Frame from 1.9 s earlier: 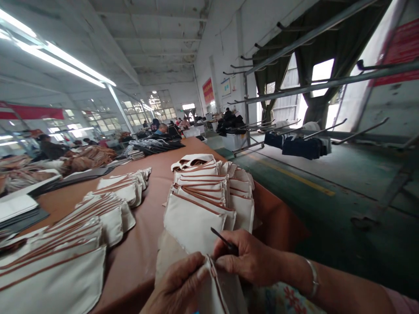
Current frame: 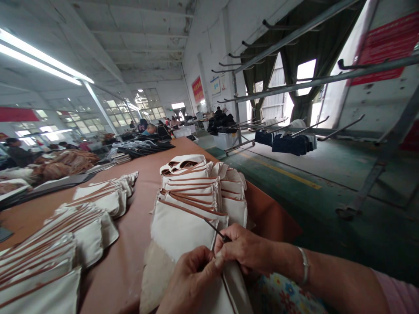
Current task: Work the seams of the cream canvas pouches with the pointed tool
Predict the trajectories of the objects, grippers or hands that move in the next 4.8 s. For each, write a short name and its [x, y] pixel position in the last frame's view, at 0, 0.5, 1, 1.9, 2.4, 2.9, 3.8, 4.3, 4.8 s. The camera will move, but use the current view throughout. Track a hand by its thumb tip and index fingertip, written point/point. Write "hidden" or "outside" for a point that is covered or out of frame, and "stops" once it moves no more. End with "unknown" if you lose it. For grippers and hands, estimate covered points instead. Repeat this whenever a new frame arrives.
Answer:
dark pointed tool: [218, 231] [219, 237] [220, 242] [221, 251] [230, 240] [232, 240] [230, 247] [226, 258] [226, 273]
cream canvas pouch with brown trim: [227, 292] [231, 297] [222, 304] [235, 307] [228, 307] [233, 308] [239, 309] [239, 313] outside
left hand: [222, 256]/[214, 274] [215, 268]/[218, 280] [212, 261]/[211, 285] [227, 278]/[212, 298] [212, 286]/[212, 284] [204, 285]/[216, 281] [207, 286]/[217, 294] [205, 299]/[217, 304] [219, 282]/[215, 304]
right hand: [220, 260]/[218, 258] [223, 265]/[219, 262] [227, 275]/[224, 282] [221, 280]/[227, 278] [222, 274]/[229, 274] [220, 271]/[224, 278] [222, 279]/[227, 287] [227, 280]/[227, 285] [224, 289]/[228, 289]

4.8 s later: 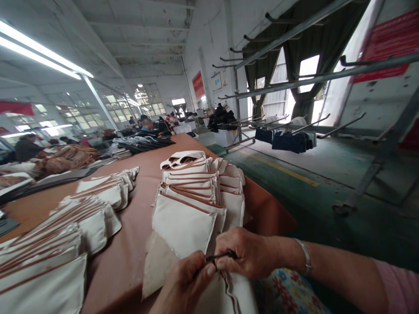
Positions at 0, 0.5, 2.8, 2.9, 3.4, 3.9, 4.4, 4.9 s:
dark pointed tool: [221, 256] [218, 242] [207, 243] [214, 232] [210, 240] [215, 229] stops
cream canvas pouch with brown trim: [228, 294] [224, 291] [207, 285] [208, 289] [215, 294] [217, 282] [220, 281] [225, 282]
left hand: [215, 264]/[211, 283] [218, 262]/[210, 277] [189, 286]/[186, 293] [191, 281]/[190, 284] [208, 279]/[206, 277] [214, 261]/[213, 270] [212, 254]/[212, 267] [215, 254]/[213, 268]
right hand: [219, 268]/[223, 269] [216, 261]/[219, 263] [208, 289]/[209, 271] [212, 278]/[213, 262] [213, 272]/[211, 265] [215, 257]/[215, 252] [218, 259]/[216, 256] [219, 254]/[215, 254]

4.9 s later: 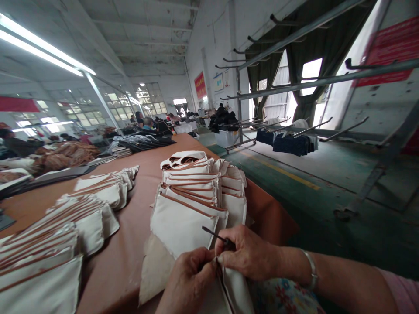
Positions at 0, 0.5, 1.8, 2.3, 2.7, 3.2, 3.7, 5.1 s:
dark pointed tool: [218, 236] [234, 292] [222, 242] [212, 212] [206, 196] [200, 182] [203, 195] [201, 235]
cream canvas pouch with brown trim: [229, 293] [223, 299] [224, 275] [196, 254] [177, 241] [214, 216] [188, 220] [188, 220]
cream canvas pouch with brown trim: [183, 225] [183, 225] [183, 225] [183, 225] [179, 226] [173, 228] [170, 233] [174, 308]
right hand: [222, 262]/[218, 262] [232, 275]/[226, 279] [211, 277]/[218, 272] [168, 304]/[175, 294] [148, 230]/[156, 221] [192, 192]/[194, 195] [194, 206]/[193, 207] [176, 275]/[177, 268]

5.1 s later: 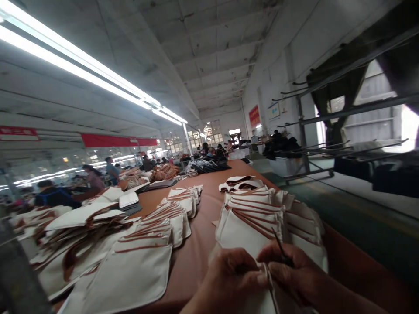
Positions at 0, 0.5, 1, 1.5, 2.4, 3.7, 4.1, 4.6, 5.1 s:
dark pointed tool: [280, 247] [288, 276] [296, 256] [291, 252] [301, 270] [288, 260] outside [303, 293] [297, 269]
cream canvas pouch with brown trim: [262, 295] [287, 308] [298, 300] [295, 291] [293, 288] [305, 308] [294, 298] [304, 307] [311, 312]
left hand: [271, 281]/[258, 285] [282, 282]/[281, 305] [295, 295]/[290, 298] [293, 282]/[287, 294] [288, 276]/[284, 290] [288, 292]/[289, 305] [280, 261]/[293, 296] [301, 285]/[307, 312] [294, 292]/[284, 308]
right hand: [265, 266]/[259, 267] [291, 291]/[289, 292] [290, 279]/[293, 283] [293, 288]/[292, 280] [297, 277]/[301, 281] [299, 296]/[292, 289] [308, 304]/[298, 301] [313, 311]/[304, 304] [297, 287]/[303, 298]

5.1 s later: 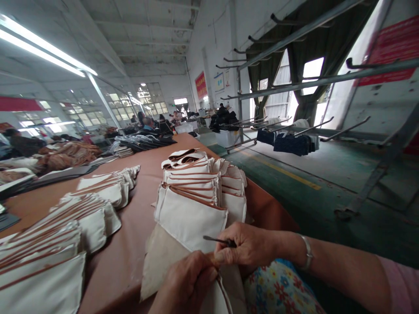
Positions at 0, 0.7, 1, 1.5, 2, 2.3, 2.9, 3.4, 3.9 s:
dark pointed tool: [219, 241] [232, 227] [205, 237] [229, 237] [219, 229] [216, 238] [228, 254] [224, 254] [237, 278]
cream canvas pouch with brown trim: [224, 291] [214, 280] [215, 266] [218, 267] [221, 269] [222, 295] [221, 294] [235, 297] [229, 292]
left hand: [214, 266]/[204, 288] [187, 276]/[186, 290] [210, 263]/[202, 275] unknown
right hand: [216, 262]/[223, 266] [223, 250]/[229, 255] [202, 256]/[201, 250] [238, 271]/[236, 267] [212, 244]/[203, 246] [209, 279]/[208, 260] [225, 271]/[221, 271] [224, 264]/[224, 265] [243, 272]/[250, 293]

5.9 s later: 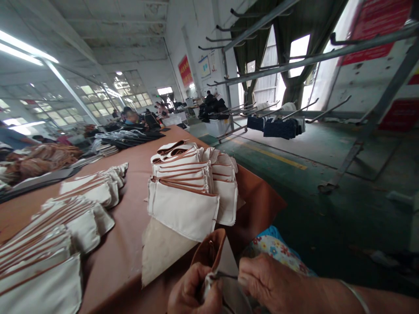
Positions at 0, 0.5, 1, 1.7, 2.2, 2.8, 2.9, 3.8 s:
dark pointed tool: [228, 276] [228, 285] [228, 267] [213, 235] [211, 227] [214, 221] [215, 221] [218, 218]
cream canvas pouch with brown trim: hidden hidden [224, 281] [221, 278] [219, 265] [220, 260] stops
right hand: [240, 281]/[252, 300] [232, 296]/outside [239, 276]/[249, 284] [216, 259]/[215, 256] [214, 246]/[215, 248] [211, 250]/[213, 238] [212, 247]/[213, 239] [212, 241]/[213, 242]

